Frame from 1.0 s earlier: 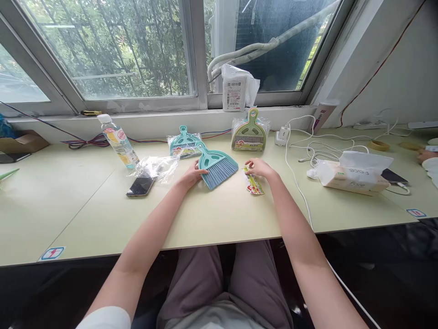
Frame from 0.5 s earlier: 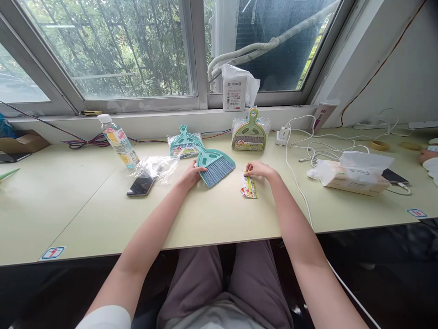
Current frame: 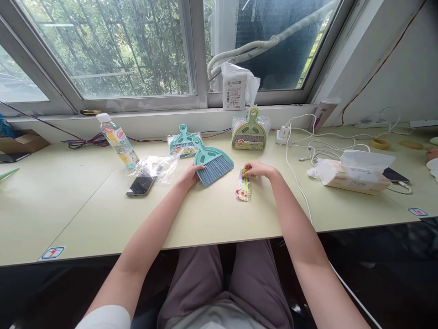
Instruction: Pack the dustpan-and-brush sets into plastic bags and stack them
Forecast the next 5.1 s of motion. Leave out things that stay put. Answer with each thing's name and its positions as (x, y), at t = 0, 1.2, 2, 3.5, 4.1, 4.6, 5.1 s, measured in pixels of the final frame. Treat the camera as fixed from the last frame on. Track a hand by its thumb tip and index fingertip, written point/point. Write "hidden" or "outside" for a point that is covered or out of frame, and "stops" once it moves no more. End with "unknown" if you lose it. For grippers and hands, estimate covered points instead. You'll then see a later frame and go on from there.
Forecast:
teal dustpan and brush set: (211, 162) (210, 155) (221, 154) (220, 160) (218, 157) (213, 158) (219, 151)
colorful paper label: (244, 186) (217, 164) (228, 158) (227, 161) (223, 162) (221, 163) (224, 158)
clear plastic bag: (157, 168) (157, 168) (158, 166) (181, 154) (191, 147) (190, 149) (192, 138)
left hand: (207, 167)/(206, 160) (210, 167)/(205, 156) (187, 165)/(191, 161) (180, 164)/(188, 155) (194, 163)/(193, 146) (194, 160)/(194, 145) (197, 162)/(201, 145)
right hand: (242, 178)/(245, 175) (220, 161)/(222, 160) (229, 161)/(231, 158) (228, 164)/(228, 162) (224, 164)/(225, 161) (219, 164)/(220, 160) (225, 160)/(227, 157)

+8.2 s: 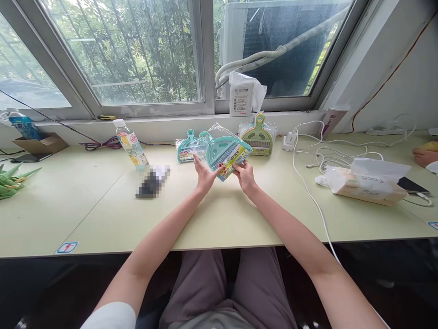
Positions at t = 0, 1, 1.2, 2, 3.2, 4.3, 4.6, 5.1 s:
clear plastic bag: (220, 143) (224, 142) (224, 142) (231, 147) (225, 144) stops
left hand: (224, 166)/(199, 150) (212, 158)/(192, 149) (222, 163)/(221, 161) (227, 171)/(227, 166) (224, 168)/(222, 164) (229, 169)/(231, 167) (222, 164)/(222, 160) (226, 169)/(224, 162)
right hand: (232, 163)/(235, 159) (234, 162)/(238, 158) (232, 163)/(235, 159) (247, 157)/(247, 157) (234, 164)/(238, 155) (235, 162)/(240, 156) (233, 164)/(239, 158) (232, 165)/(238, 158)

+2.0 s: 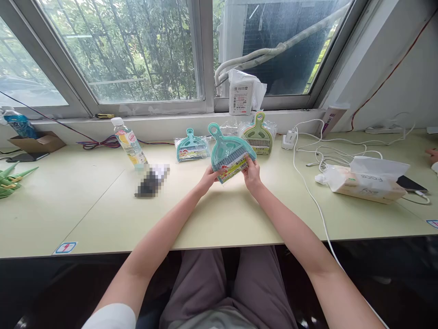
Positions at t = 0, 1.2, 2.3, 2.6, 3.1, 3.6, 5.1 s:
teal dustpan and brush set: (230, 152) (225, 151) (227, 149) (225, 149) (225, 150) (225, 149) (219, 157)
colorful paper label: (234, 164) (231, 163) (233, 159) (230, 161) (231, 162) (231, 161) (222, 165)
clear plastic bag: (230, 145) (225, 143) (227, 144) (225, 145) (225, 145) (226, 145) (220, 156)
left hand: (227, 170)/(226, 164) (224, 167)/(221, 162) (228, 168)/(230, 166) (221, 163)/(222, 159) (225, 168)/(224, 161) (224, 167)/(221, 161) (213, 171)/(216, 165)
right hand: (246, 156)/(247, 156) (233, 162)/(238, 154) (234, 161)/(239, 154) (233, 162)/(238, 157) (232, 164)/(237, 157) (232, 163)/(238, 157) (241, 159)/(239, 160)

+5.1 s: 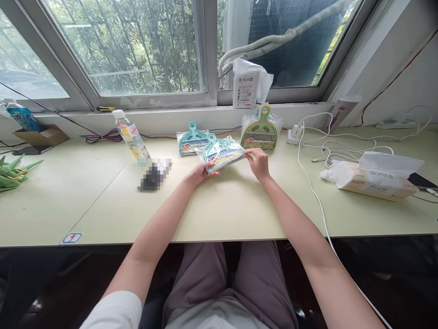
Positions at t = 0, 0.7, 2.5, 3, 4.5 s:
teal dustpan and brush set: (222, 152) (226, 153) (220, 153) (199, 143) (195, 140)
colorful paper label: (225, 160) (229, 163) (220, 164) (199, 153) (195, 149)
clear plastic bag: (222, 150) (227, 151) (220, 152) (200, 143) (195, 141)
left hand: (215, 165)/(219, 160) (221, 167)/(225, 163) (204, 158)/(202, 155) (184, 153)/(172, 150) unknown
right hand: (245, 153)/(242, 155) (245, 154)/(249, 149) (230, 166)/(233, 159) (210, 157)/(214, 150) (218, 168)/(212, 166)

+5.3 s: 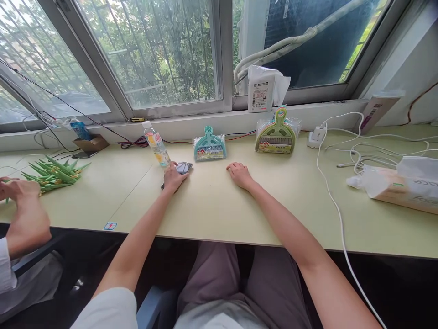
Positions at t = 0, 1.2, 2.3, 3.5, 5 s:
black smartphone: (179, 173) (208, 173) (209, 173) (192, 175) (183, 181)
left hand: (187, 173)/(178, 166) (215, 183)/(209, 167) (215, 182)/(210, 166) (199, 178)/(192, 167) (235, 175)/(239, 174)
right hand: (232, 172)/(227, 171) (216, 170)/(216, 165) (219, 167)/(216, 166) (295, 150)/(303, 146) (294, 153)/(293, 152)

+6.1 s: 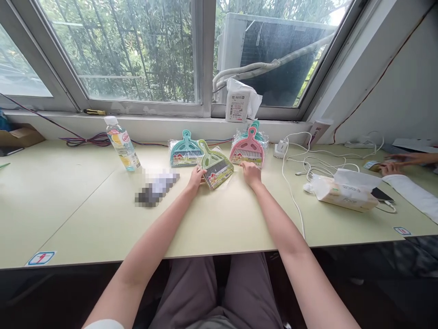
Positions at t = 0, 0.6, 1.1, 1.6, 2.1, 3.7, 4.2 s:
green dustpan and brush set: (216, 167) (218, 172) (217, 171) (212, 166) (224, 165) (233, 165) (219, 172)
colorful paper label: (220, 176) (224, 178) (223, 176) (221, 171) (232, 169) (242, 167) (246, 173)
clear plastic bag: (216, 167) (219, 172) (218, 171) (212, 164) (215, 162) hidden (175, 169)
right hand: (241, 163)/(237, 165) (248, 164)/(246, 158) (250, 163)/(244, 159) (223, 174)/(223, 183) (232, 169)/(234, 167) (240, 168)/(243, 164) (240, 174)/(241, 172)

